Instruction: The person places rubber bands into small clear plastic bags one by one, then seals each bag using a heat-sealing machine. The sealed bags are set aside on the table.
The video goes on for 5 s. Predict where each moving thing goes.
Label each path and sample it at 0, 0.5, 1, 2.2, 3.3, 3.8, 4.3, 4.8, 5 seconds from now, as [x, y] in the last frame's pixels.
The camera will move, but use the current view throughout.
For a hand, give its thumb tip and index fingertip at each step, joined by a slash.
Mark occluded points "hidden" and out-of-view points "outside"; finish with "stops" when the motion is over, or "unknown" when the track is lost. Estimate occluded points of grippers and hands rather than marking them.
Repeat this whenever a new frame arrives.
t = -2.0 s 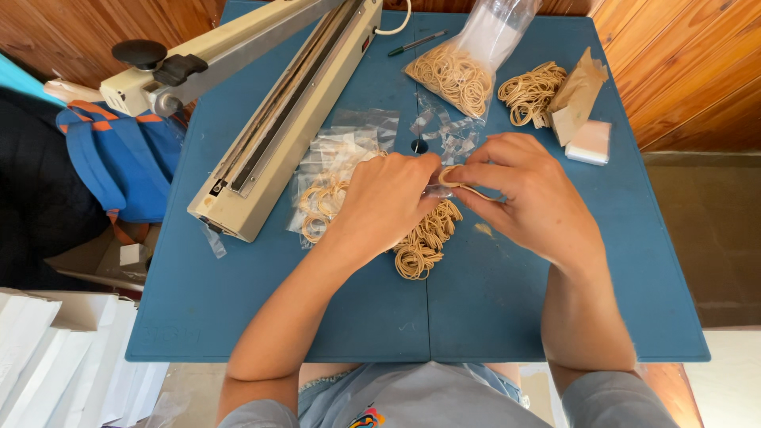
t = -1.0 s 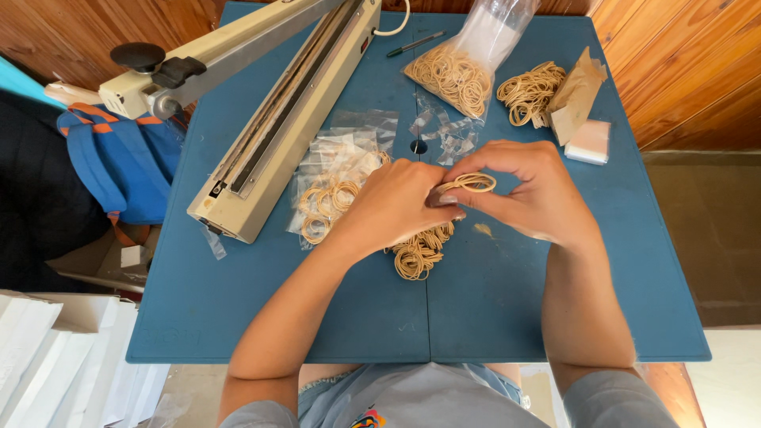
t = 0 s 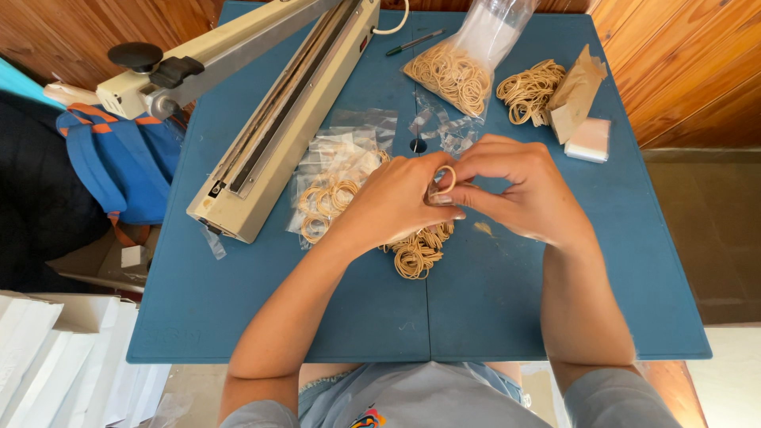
small clear plastic bag: [438, 200] [437, 205] [438, 205] [462, 179] [464, 179] [461, 188] [458, 183] [455, 166] [460, 153]
small coil of rubber bands: [442, 182] [442, 186] [433, 188] [469, 178] [467, 180] [462, 189] [458, 190] [452, 181] [455, 175]
left hand: [454, 212]/[455, 180] [464, 214]/[467, 144] [466, 217]/[469, 148] [481, 219]/[492, 185] [469, 182]/[471, 161] [465, 172]/[470, 171] [461, 168]/[461, 177] [454, 155]/[460, 149] [453, 152]/[461, 143]
right hand: [440, 195]/[446, 193] [443, 192]/[443, 184] [439, 194]/[442, 184] [485, 164]/[475, 159] [483, 159]/[485, 156] [480, 158]/[489, 157] [482, 160]/[486, 156] [469, 168]/[475, 132] [470, 167]/[472, 154]

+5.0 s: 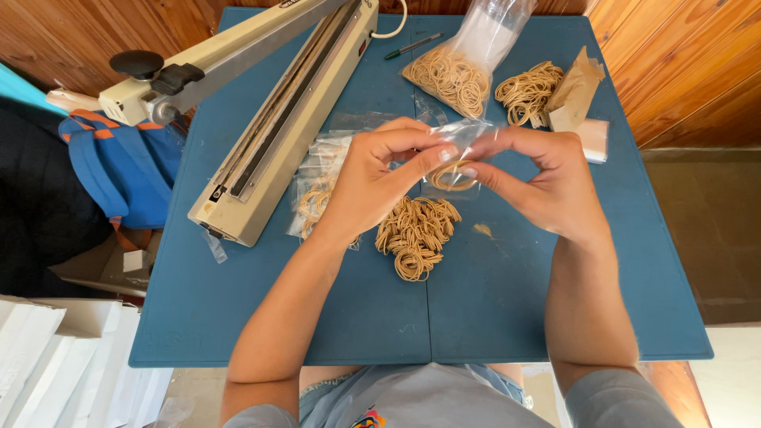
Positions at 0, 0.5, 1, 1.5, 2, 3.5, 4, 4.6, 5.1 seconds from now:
small clear plastic bag: [457, 155] [458, 154] [460, 153] [463, 152] [459, 158] [460, 134] [458, 135] [470, 135] [463, 147]
left hand: [449, 153]/[457, 145] [458, 170]/[463, 150] [453, 158]/[455, 159] [450, 156]/[459, 151] [451, 163]/[453, 158] [449, 160]/[449, 156] [456, 168]/[448, 151] [457, 161]/[451, 148] [446, 153]/[453, 153]
right hand: [466, 168]/[468, 156] [472, 162]/[475, 158] [474, 159]/[475, 156] [470, 167]/[471, 155] [472, 165]/[479, 152] [474, 160]/[470, 150] [474, 148]/[478, 134] [471, 155]/[474, 143] [469, 155]/[475, 139]

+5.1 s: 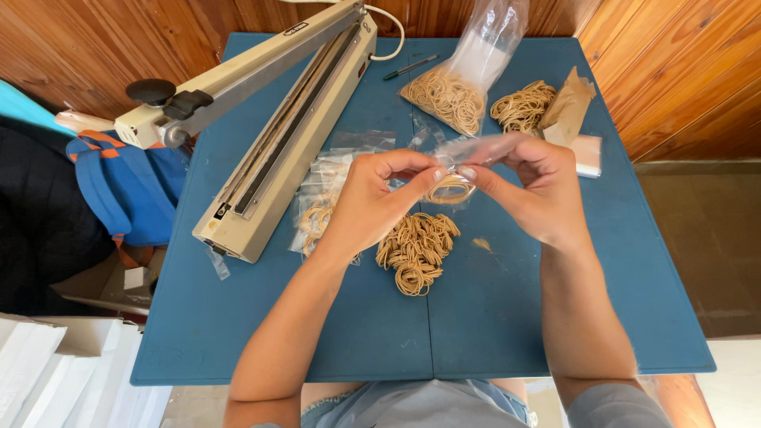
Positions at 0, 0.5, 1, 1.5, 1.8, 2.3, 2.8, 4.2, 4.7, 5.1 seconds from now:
small clear plastic bag: [458, 168] [445, 179] [447, 168] [436, 168] [422, 170] [384, 158] [380, 165] [381, 156] [285, 138] [255, 140]
small coil of rubber bands: [449, 188] [439, 188] [435, 206] [415, 201] [397, 200] [383, 176] [375, 184] [379, 178] [291, 165] [262, 168]
pile of coiled rubber bands: [417, 250] [417, 250] [417, 250] [417, 250] [417, 250] [414, 250] [414, 248] [592, 215] [575, 217] [575, 217]
left hand: [442, 173]/[448, 173] [446, 187]/[447, 172] [433, 189]/[442, 180] [420, 176]/[431, 168] [405, 168]/[417, 159] [383, 147]/[375, 135] [376, 150]/[370, 139] [366, 137]/[366, 135] [257, 106]/[254, 102] [217, 105]/[224, 105]
right hand: [464, 175]/[469, 159] [458, 175]/[467, 162] [467, 167]/[472, 160] [460, 173]/[464, 165] [454, 175]/[456, 168] [420, 213]/[410, 210] [422, 213]/[415, 216] [622, 206]/[614, 202] [528, 169]/[532, 154] [302, 243]/[303, 225]

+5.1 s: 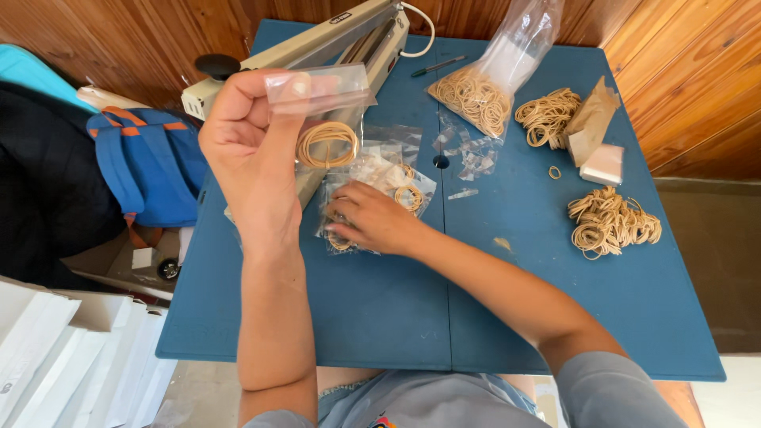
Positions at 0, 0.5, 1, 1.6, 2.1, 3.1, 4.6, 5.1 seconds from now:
small clear plastic bag: [323, 119] [329, 119] [340, 119] [405, 159] [353, 186] [275, 152] [273, 166] [274, 170]
small coil of rubber bands: [327, 146] [327, 145] [339, 145] [395, 183] [373, 214] [301, 168] [256, 151] [254, 160]
pile of small filled plastic bags: [373, 190] [381, 198] [399, 203] [391, 194] stops
left hand: [297, 81]/[296, 83] [305, 83]/[306, 84] [322, 83]/[322, 84] [410, 145]/[404, 137] [362, 181]/[358, 170] [270, 136]/[255, 125] [267, 153]/[251, 138] [195, 122]/[192, 120]
right hand: [329, 229]/[329, 212] [334, 238]/[337, 200] [357, 243]/[352, 199] [399, 159]/[398, 137] [358, 215]/[355, 210] [296, 167]/[302, 164] [290, 166]/[294, 182] [295, 164]/[299, 176]

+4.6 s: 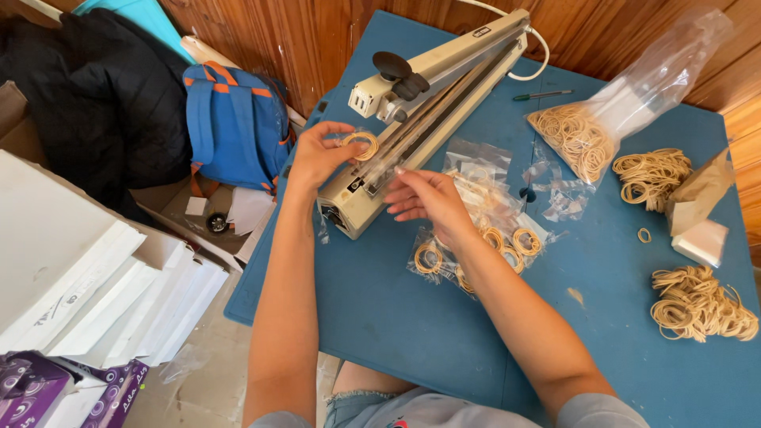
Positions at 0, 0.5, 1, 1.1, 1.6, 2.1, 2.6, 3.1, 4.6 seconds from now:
small clear plastic bag: [372, 164] [374, 169] [377, 170] [379, 172] [393, 187] [395, 184] stops
beige heat sealer arm: [448, 62] [448, 62] [451, 61] [452, 69] [444, 90] [439, 97] [438, 98] [438, 102] [427, 109]
left hand: [368, 149]/[353, 130] [316, 105]/[313, 103] [491, 39]/[427, 71] [484, 54]/[433, 66] [440, 112]/[406, 92] [423, 133]/[393, 122] [420, 132]/[390, 124] [412, 135]/[385, 122] [405, 134]/[378, 115]
right hand: [396, 171]/[391, 186] [397, 169]/[395, 181] [398, 169]/[396, 187] [399, 169]/[396, 188] [399, 171]/[396, 187] [399, 170]/[397, 184] [400, 172]/[398, 184] [405, 166]/[400, 185] [408, 188]/[400, 203]

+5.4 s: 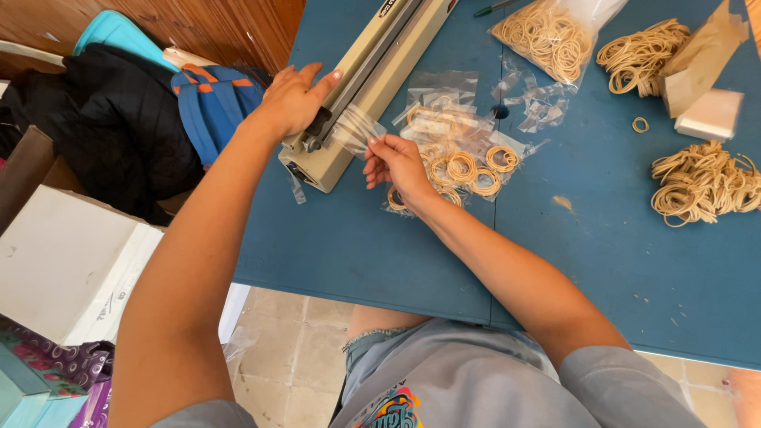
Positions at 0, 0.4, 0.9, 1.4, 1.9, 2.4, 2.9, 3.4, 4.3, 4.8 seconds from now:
beige heat sealer arm: [371, 38] [371, 37] [371, 38] [371, 38] [365, 20] outside outside outside outside [380, 25]
left hand: [336, 71]/[318, 64] [336, 71]/[319, 65] [337, 70]/[319, 67] [336, 71]/[320, 67] [337, 33]/[313, 36] outside [317, 89]/[312, 92] [310, 97]/[304, 86] outside [332, 43]/[318, 34]
right hand: [369, 139]/[366, 157] [374, 141]/[372, 160] [377, 143]/[376, 163] [381, 147]/[379, 166] [383, 146]/[381, 165] [383, 140]/[380, 158] [376, 137]/[377, 155] [371, 131]/[370, 149] stops

